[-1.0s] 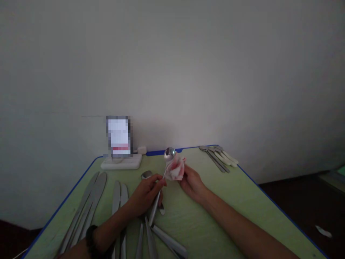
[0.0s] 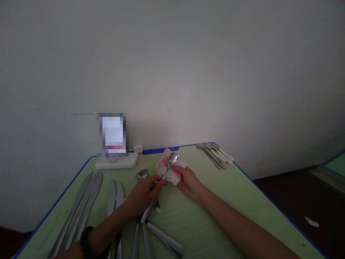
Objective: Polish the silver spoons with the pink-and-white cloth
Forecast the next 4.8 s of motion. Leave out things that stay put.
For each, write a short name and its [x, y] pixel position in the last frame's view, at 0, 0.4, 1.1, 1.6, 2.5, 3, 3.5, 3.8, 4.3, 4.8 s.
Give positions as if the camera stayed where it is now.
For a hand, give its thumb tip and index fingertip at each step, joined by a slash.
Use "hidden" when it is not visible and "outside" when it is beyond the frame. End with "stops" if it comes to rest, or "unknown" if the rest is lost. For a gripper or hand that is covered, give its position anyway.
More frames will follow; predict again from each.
long silver spoon with oval bowl: [160, 186] [159, 183] [164, 185] [167, 177] [167, 179] [169, 180] [168, 178] [168, 180] [168, 183] [166, 181]
pink-and-white cloth: [171, 167] [170, 163] [176, 164] [172, 169] [178, 159] [183, 157] [179, 162] [185, 157] [184, 160] [175, 169]
left hand: [165, 181]/[167, 186] [164, 179]/[165, 182] [167, 187]/[166, 193] [165, 186]/[161, 197] [164, 188]/[158, 198] [165, 190]/[156, 203] [164, 190]/[156, 202] [164, 190]/[155, 204] stops
right hand: [173, 164]/[172, 161] [188, 155]/[176, 156] [179, 158]/[179, 158] [174, 163]/[173, 165] [180, 161]/[180, 156] [187, 153]/[186, 153] [180, 158]/[178, 160] [188, 152]/[185, 154] [185, 154]/[183, 159] [175, 161]/[172, 165]

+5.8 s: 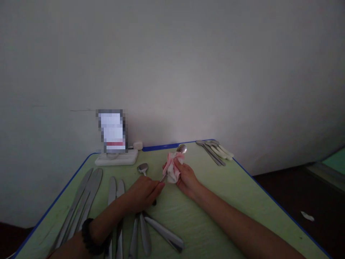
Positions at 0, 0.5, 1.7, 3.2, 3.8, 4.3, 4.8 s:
pink-and-white cloth: [173, 167] [187, 158] [193, 154] [186, 153] [178, 157] [179, 159] [181, 155]
left hand: [164, 182]/[156, 199] [164, 185]/[154, 200] [160, 175]/[151, 191] [161, 179]/[154, 196] [165, 181]/[158, 192] [164, 182]/[155, 193] [164, 183]/[155, 197]
right hand: [174, 157]/[168, 162] [185, 157]/[182, 155] [195, 151]/[193, 150] [187, 153]/[185, 150] [182, 150]/[180, 153] [180, 153]/[177, 155] [185, 149]/[182, 151]

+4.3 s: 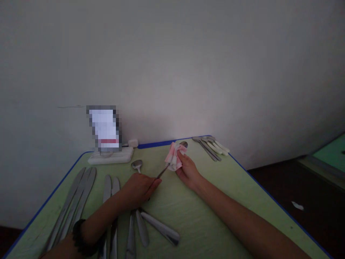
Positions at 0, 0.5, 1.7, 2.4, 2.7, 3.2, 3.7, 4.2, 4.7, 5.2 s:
long silver spoon with oval bowl: [164, 170] [163, 171] [156, 169] [162, 172] [162, 174] [162, 174] [163, 174] [160, 179] [160, 170] [162, 170]
pink-and-white cloth: [175, 156] [177, 152] [175, 154] [180, 152] [179, 154] [177, 158] [183, 157] [182, 175] [181, 158] [179, 154]
left hand: [159, 179]/[151, 190] [159, 180]/[151, 195] [153, 178]/[147, 193] [156, 180]/[148, 198] [157, 184]/[147, 197] [158, 183]/[148, 196] [156, 184]/[144, 199] [153, 178]/[141, 195] [148, 170]/[136, 187] [156, 176]/[148, 194]
right hand: [175, 150]/[173, 152] [181, 146]/[178, 148] [181, 146]/[173, 149] [189, 143]/[183, 143] [179, 148]/[178, 151] [174, 151]/[174, 153] [181, 157]/[179, 155] [180, 180]/[179, 179] [179, 158]/[178, 159] [181, 146]/[177, 150]

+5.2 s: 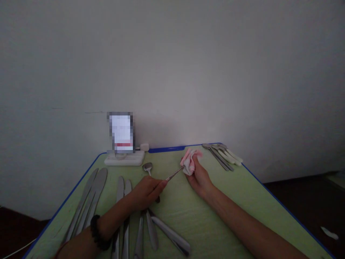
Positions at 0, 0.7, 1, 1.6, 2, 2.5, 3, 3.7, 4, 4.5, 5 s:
long silver spoon with oval bowl: [173, 176] [179, 173] [180, 168] [179, 172] [179, 167] [172, 171] [171, 171] [173, 176] [173, 177] [170, 169] [194, 143]
pink-and-white cloth: [190, 161] [187, 163] [179, 171] [188, 160] [180, 168] [177, 179] [178, 169] [177, 171] [181, 168] [188, 153] [196, 154]
left hand: [167, 181]/[159, 199] [169, 187]/[164, 196] [168, 188]/[164, 195] [169, 188]/[163, 197] [170, 188]/[165, 194] [162, 172]/[161, 180] [163, 176]/[167, 170] [167, 191]/[169, 194] [166, 192]/[168, 195] [160, 189]/[164, 189] [161, 175]/[165, 167]
right hand: [192, 153]/[188, 157] [188, 156]/[185, 164] [181, 164]/[180, 176] [188, 155]/[186, 162] [179, 164]/[179, 173] [170, 179]/[168, 181] [179, 174]/[176, 170] [181, 172]/[174, 167] [185, 168]/[178, 164] [184, 164]/[186, 145] [200, 152]/[198, 153]

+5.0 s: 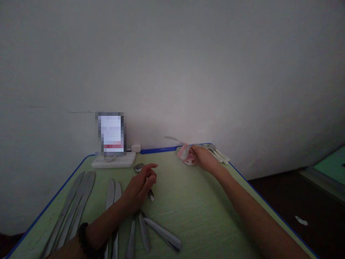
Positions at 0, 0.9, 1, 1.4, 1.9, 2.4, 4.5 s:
long silver spoon with oval bowl: [185, 144] [208, 155] [208, 155] [208, 155] [208, 155] [207, 155] [209, 158]
silver spoon with square bowl: [142, 222] [142, 222] [142, 222] [142, 222] [142, 222] [142, 222] [136, 203]
left hand: [153, 176]/[157, 167] [160, 182]/[161, 188] [160, 182]/[161, 188] [160, 182]/[161, 188] [160, 183]/[161, 189] [161, 185]/[160, 191] [133, 185]/[136, 179]
right hand: [191, 152]/[189, 153] [212, 153]/[211, 154] [212, 154]/[211, 155] [210, 157]/[210, 157] [209, 157]/[209, 157] [207, 157]/[211, 155] [146, 213]/[155, 212]

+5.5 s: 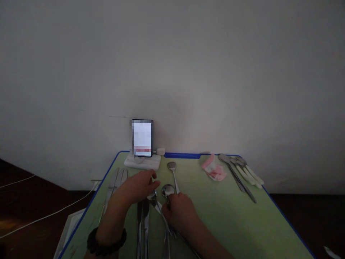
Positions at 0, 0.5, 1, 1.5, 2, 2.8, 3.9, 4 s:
pink-and-white cloth: [213, 168] [213, 168] [213, 168] [215, 172] [201, 179] [213, 162] [218, 172] [209, 170]
silver soup spoon with round bowl: [167, 219] [179, 196] [195, 186] [172, 173] [165, 190] [195, 179] [184, 176] [185, 177]
silver spoon with square bowl: [160, 209] [161, 212] [168, 225] stops
left hand: [158, 181]/[155, 181] [163, 184]/[160, 189] [176, 190]/[173, 200] [161, 175]/[158, 182] [153, 186]/[155, 193] [174, 178]/[173, 174] [160, 176]/[163, 168] [159, 176]/[163, 168]
right hand: [168, 204]/[169, 205] [177, 184]/[178, 193] [195, 170]/[188, 171] [204, 177]/[202, 165] [207, 180]/[208, 177] [241, 165]/[218, 158] [241, 156]/[209, 147] [224, 166]/[209, 144]

